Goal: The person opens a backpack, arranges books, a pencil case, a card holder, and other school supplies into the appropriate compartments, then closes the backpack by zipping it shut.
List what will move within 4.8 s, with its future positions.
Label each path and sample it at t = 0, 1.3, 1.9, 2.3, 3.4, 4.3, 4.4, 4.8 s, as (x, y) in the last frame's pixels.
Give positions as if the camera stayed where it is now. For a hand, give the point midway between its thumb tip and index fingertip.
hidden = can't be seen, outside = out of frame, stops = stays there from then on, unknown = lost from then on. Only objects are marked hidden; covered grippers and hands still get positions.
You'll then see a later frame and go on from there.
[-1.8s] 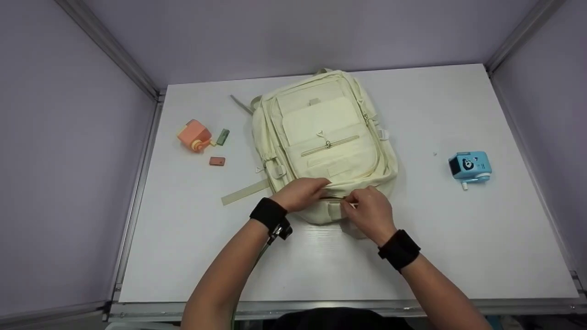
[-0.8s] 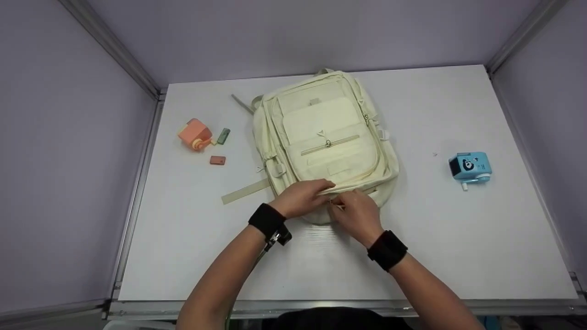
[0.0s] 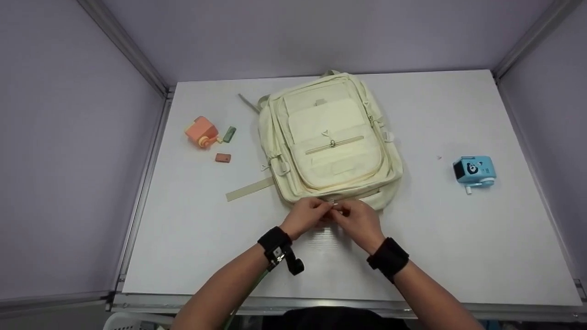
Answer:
left hand: (335, 207) (329, 209) (310, 210) (305, 208) (297, 208) (284, 206) stops
right hand: (331, 209) (342, 196) (341, 195) (340, 195) (318, 196) (317, 198) (317, 198) (300, 199)

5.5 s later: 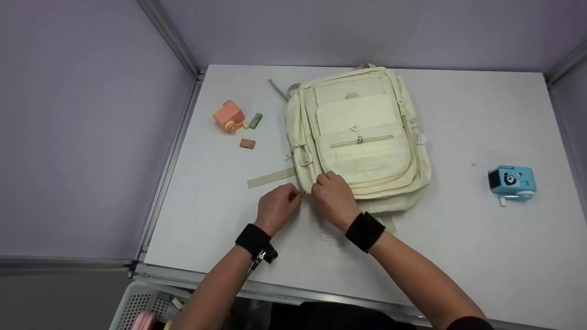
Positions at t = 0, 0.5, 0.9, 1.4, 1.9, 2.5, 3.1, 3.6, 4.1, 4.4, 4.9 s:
left hand: (301, 195) (299, 188) (297, 182) (295, 179) (295, 180) (292, 172) (290, 159) (290, 155) (291, 158) (295, 161) (304, 165)
right hand: (318, 191) (317, 190) (316, 190) (315, 189) (309, 185) (309, 185) (310, 186) (310, 186) (310, 187) (311, 189) (392, 158)

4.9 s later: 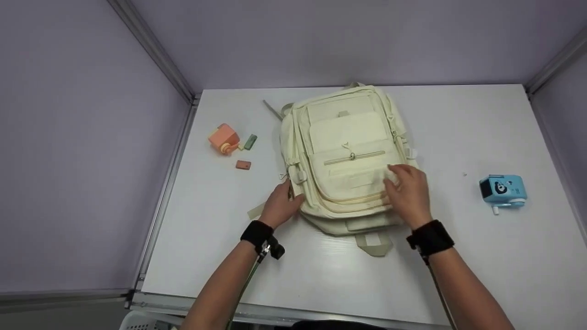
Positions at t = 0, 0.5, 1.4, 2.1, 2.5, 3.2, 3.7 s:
left hand: (299, 183) (302, 180) (322, 174) (385, 184) stops
right hand: (385, 173) (413, 181) (405, 195) (406, 194) (412, 158) (397, 141) unknown

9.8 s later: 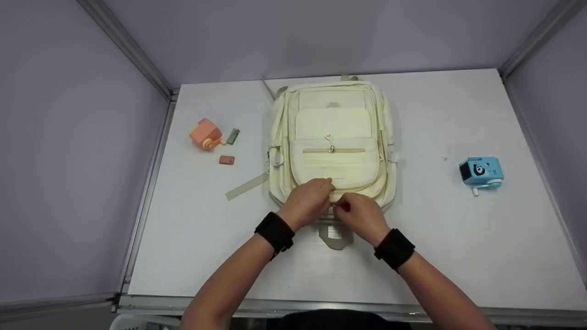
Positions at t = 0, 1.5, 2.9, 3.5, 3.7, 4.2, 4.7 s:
left hand: (330, 192) (317, 204) (294, 198) (292, 195) (288, 192) (280, 173) (279, 170)
right hand: (338, 207) (338, 199) (309, 197) stops

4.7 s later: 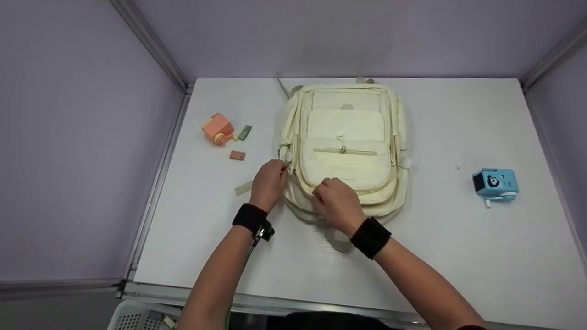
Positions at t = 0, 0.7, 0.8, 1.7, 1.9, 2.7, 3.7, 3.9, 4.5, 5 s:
left hand: (289, 168) (290, 169) (290, 169) (291, 143) (292, 135) (303, 154) (307, 169) (317, 170) (337, 144) (334, 138)
right hand: (314, 195) (304, 182) (304, 181) (304, 181) (305, 182) (305, 179) (374, 182) (378, 170) (382, 146) (454, 151)

